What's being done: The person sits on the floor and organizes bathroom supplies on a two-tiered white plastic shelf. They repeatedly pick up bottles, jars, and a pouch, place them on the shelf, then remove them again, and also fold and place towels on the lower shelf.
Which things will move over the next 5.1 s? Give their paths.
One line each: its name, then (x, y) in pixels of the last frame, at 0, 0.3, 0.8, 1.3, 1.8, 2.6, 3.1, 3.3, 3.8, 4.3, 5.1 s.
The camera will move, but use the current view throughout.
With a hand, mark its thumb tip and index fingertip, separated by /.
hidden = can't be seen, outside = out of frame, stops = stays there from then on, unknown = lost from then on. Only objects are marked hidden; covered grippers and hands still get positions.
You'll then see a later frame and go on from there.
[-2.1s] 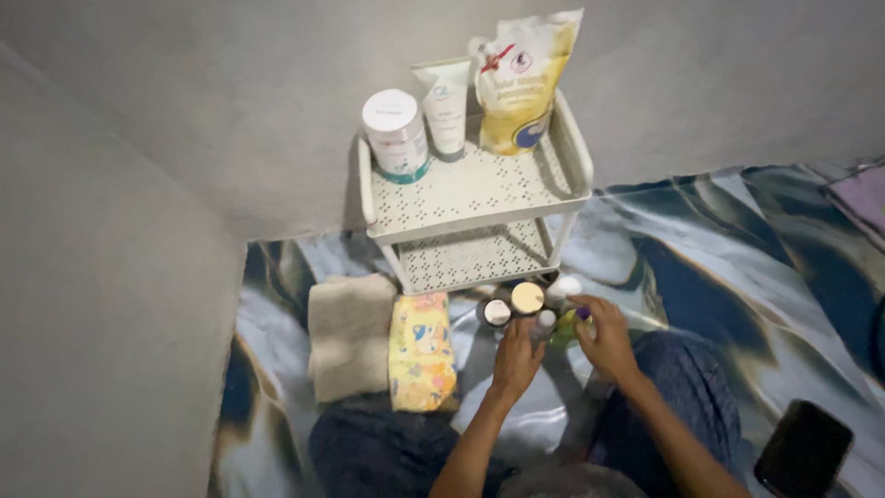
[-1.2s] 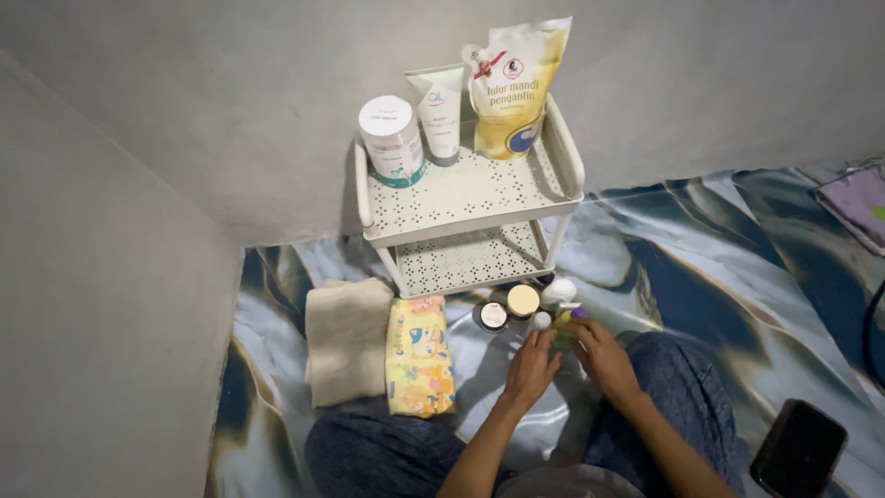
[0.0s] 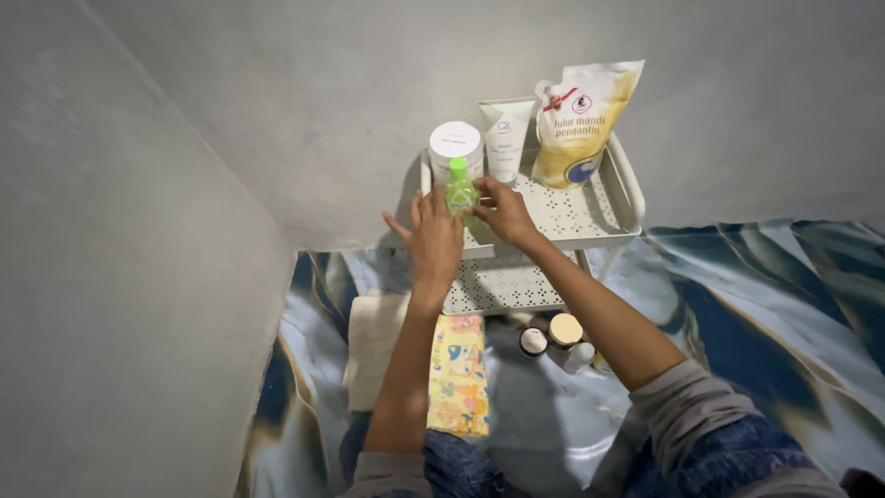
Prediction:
yellow bottle with purple cap: (619, 356) (619, 356) (619, 356) (614, 355) (585, 292) (471, 201) (464, 201) stops
white baby lotion bottle: (602, 324) (602, 324) (602, 324) (602, 324) (602, 324) (602, 324) (602, 324) (602, 324) (599, 323) (596, 323) (535, 188)
left hand: (461, 214)/(437, 184) (464, 216)/(437, 188) (540, 292)/(531, 265) (605, 378)/(606, 350) (584, 304)/(572, 274) (486, 234)/(453, 201) (492, 245)/(453, 203) (500, 254)/(471, 210) (576, 333)/(576, 318) (580, 339)/(574, 329) (533, 205)/(515, 191)
right hand: (470, 210)/(476, 186) (470, 210)/(475, 186) (546, 240)/(549, 227) (620, 365)/(619, 346) (602, 294)/(594, 278) (471, 193)/(467, 172) (464, 192)/(460, 167) (484, 196)/(476, 168) (589, 318)/(593, 301) (609, 324)/(597, 306) (546, 214)/(546, 191)

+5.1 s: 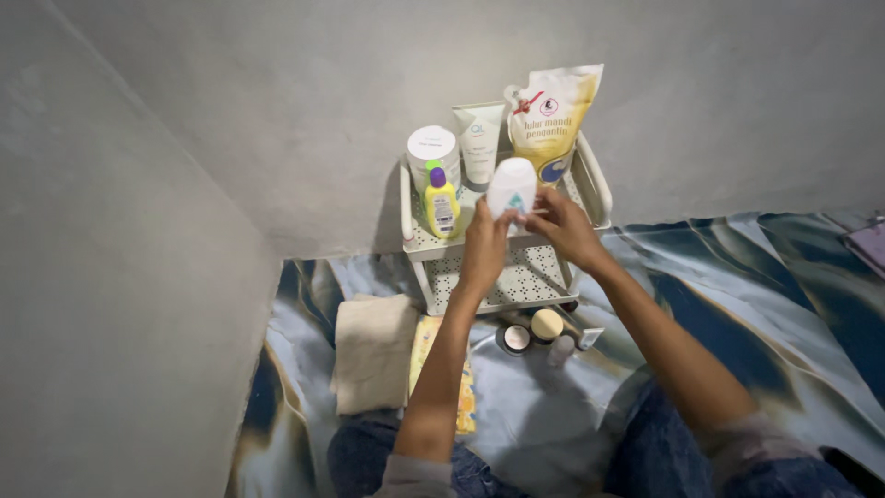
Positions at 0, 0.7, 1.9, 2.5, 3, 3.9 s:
white baby lotion bottle: (510, 192) (480, 174) stops
clear pink spray bottle: (560, 351) (560, 351) hidden (561, 328) (536, 175) (517, 169)
left hand: (509, 209)/(492, 196) (519, 226)/(486, 193) (536, 373)/(530, 343) (568, 349)/(553, 327) (539, 209)/(516, 180) (524, 221)/(510, 194)
right hand: (522, 217)/(522, 196) (497, 192)/(497, 177) (547, 356)/(557, 325) (566, 328)/(560, 309) (531, 198)/(537, 166) (508, 191)/(533, 171)

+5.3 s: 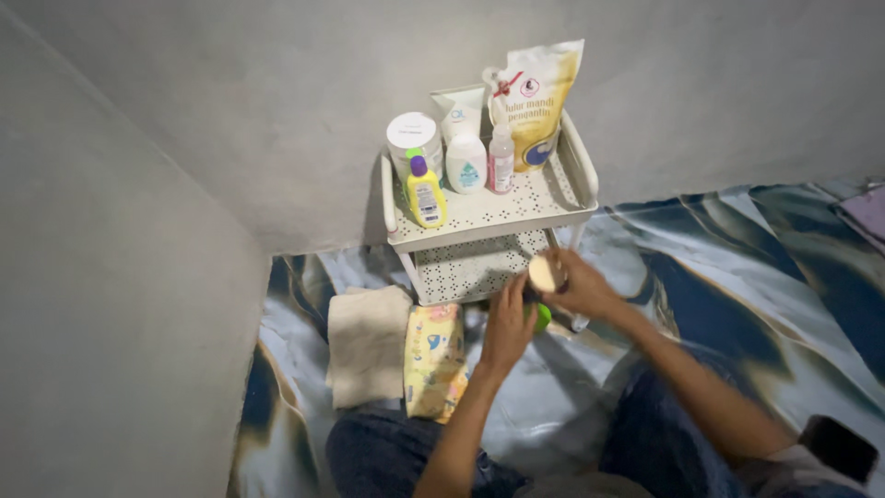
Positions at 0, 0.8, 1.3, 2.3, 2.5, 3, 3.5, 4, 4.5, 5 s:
dark jar with cream lid: (546, 274) (529, 168) (534, 153) stops
jar with green lid: (541, 318) (541, 318) (541, 318) (541, 284) (538, 227) (542, 180) (544, 184) (543, 195) stops
black jar with white-labelled lid: (508, 318) (508, 318) (508, 318) (508, 318) (508, 318) (508, 318) (508, 318) (504, 319) (509, 325) (507, 189)
left hand: (537, 306)/(522, 272) (535, 213)/(517, 173) (518, 248)/(513, 224) (538, 318)/(530, 282) (537, 270)/(518, 221) (534, 212)/(520, 173) (548, 213)/(527, 181) (503, 333)/(492, 303) (509, 347)/(497, 310) (507, 222)/(484, 180)
right hand: (541, 297)/(545, 255) (520, 177)/(534, 156) (545, 223)/(551, 205) (540, 298)/(538, 269) (530, 250)/(538, 207) (529, 197)/(549, 154) (529, 187)/(552, 173) (508, 334)/(507, 294) (502, 336)/(501, 308) (505, 215)/(506, 166)

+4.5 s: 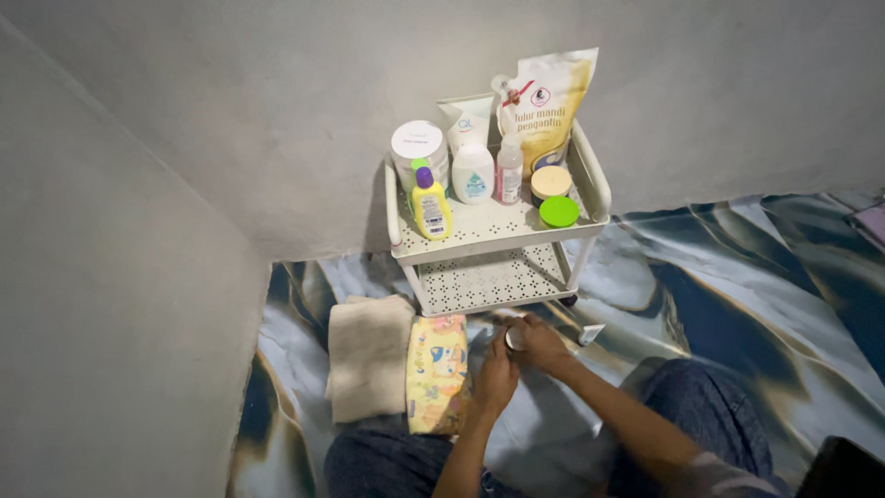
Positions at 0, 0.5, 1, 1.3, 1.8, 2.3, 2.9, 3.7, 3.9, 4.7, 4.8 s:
black jar with white-labelled lid: (514, 339) (515, 204) (514, 192) (515, 193) (514, 201) stops
small white and blue tube: (589, 335) (589, 335) (589, 335) (589, 335) (589, 335) (581, 332) (513, 223) (478, 182) (480, 184) stops
left hand: (514, 360)/(501, 323) (514, 236)/(491, 193) (512, 219)/(492, 178) (512, 218)/(497, 191) (521, 230)/(506, 207) (563, 351)/(570, 340) (515, 261)/(515, 242) (503, 226)/(479, 202) (505, 228)/(483, 204) (448, 366)/(423, 353) (451, 365)/(430, 352)
right hand: (506, 349)/(505, 320) (513, 230)/(514, 178) (506, 208)/(515, 175) (506, 210)/(513, 177) (554, 223)/(551, 209) (592, 335)/(586, 320) (539, 218)/(543, 209) (481, 177)/(480, 161) (487, 178)/(483, 155) (446, 363)/(450, 368) (448, 364)/(446, 363)

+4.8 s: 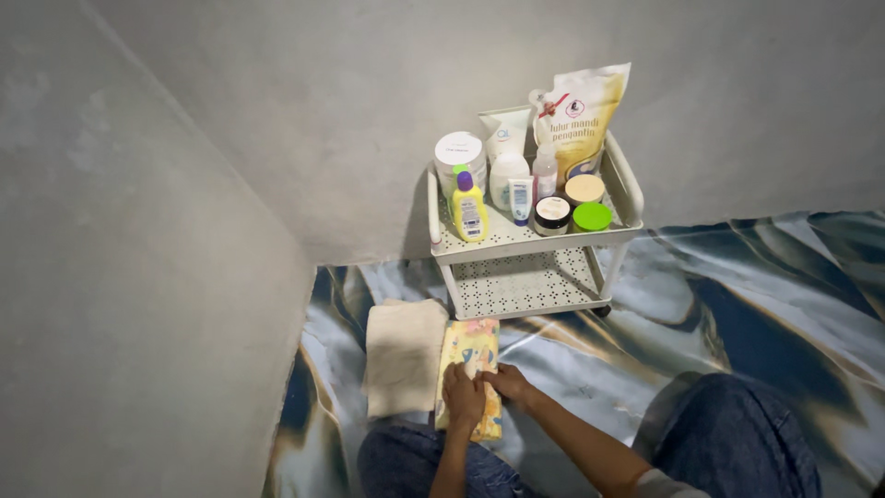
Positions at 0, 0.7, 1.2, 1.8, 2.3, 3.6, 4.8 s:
yellow patterned wipes pack: (470, 378) (510, 295) (489, 284) stops
folded beige towel: (405, 358) (405, 358) (405, 358) (405, 358) (403, 356) (558, 307) (553, 279)
left hand: (480, 372)/(460, 358) (496, 322)/(492, 313) (482, 315)/(461, 302) (421, 342)/(400, 332) (381, 360)/(371, 358) (542, 327)/(516, 292) (554, 388)/(530, 357)
right hand: (477, 371)/(475, 371) (526, 284)/(518, 277) (503, 267)/(506, 260) (480, 340)/(477, 326) (417, 360)/(420, 363) (576, 289)/(582, 269) (567, 386)/(568, 346)

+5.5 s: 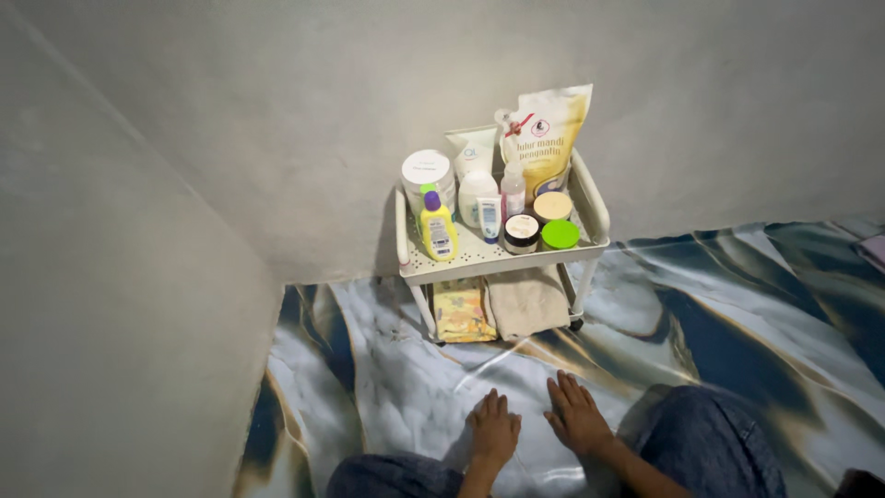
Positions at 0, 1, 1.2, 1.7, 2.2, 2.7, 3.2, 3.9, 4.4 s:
yellow patterned wipes pack: (463, 310) (463, 310) (463, 310) (463, 310) (463, 310) (463, 310) (450, 318) (466, 323) (478, 411)
folded beige towel: (528, 303) (525, 304) (525, 306) (537, 342) (490, 420) (399, 395) (383, 399) stops
left hand: (520, 415)/(505, 398) (512, 314)/(490, 289) (506, 310)/(489, 288) (480, 326)/(490, 317) (466, 411)/(462, 392) (390, 369)/(360, 354) (427, 386)/(407, 356) (426, 346)/(423, 342) (471, 412)/(461, 385)
right hand: (547, 413)/(550, 379) (532, 292)/(556, 267) (524, 282)/(557, 263) (572, 337)/(553, 336) (515, 414)/(511, 404) (418, 419)/(425, 399) (462, 330)/(465, 331) (486, 311)/(482, 300) (499, 418)/(500, 403)

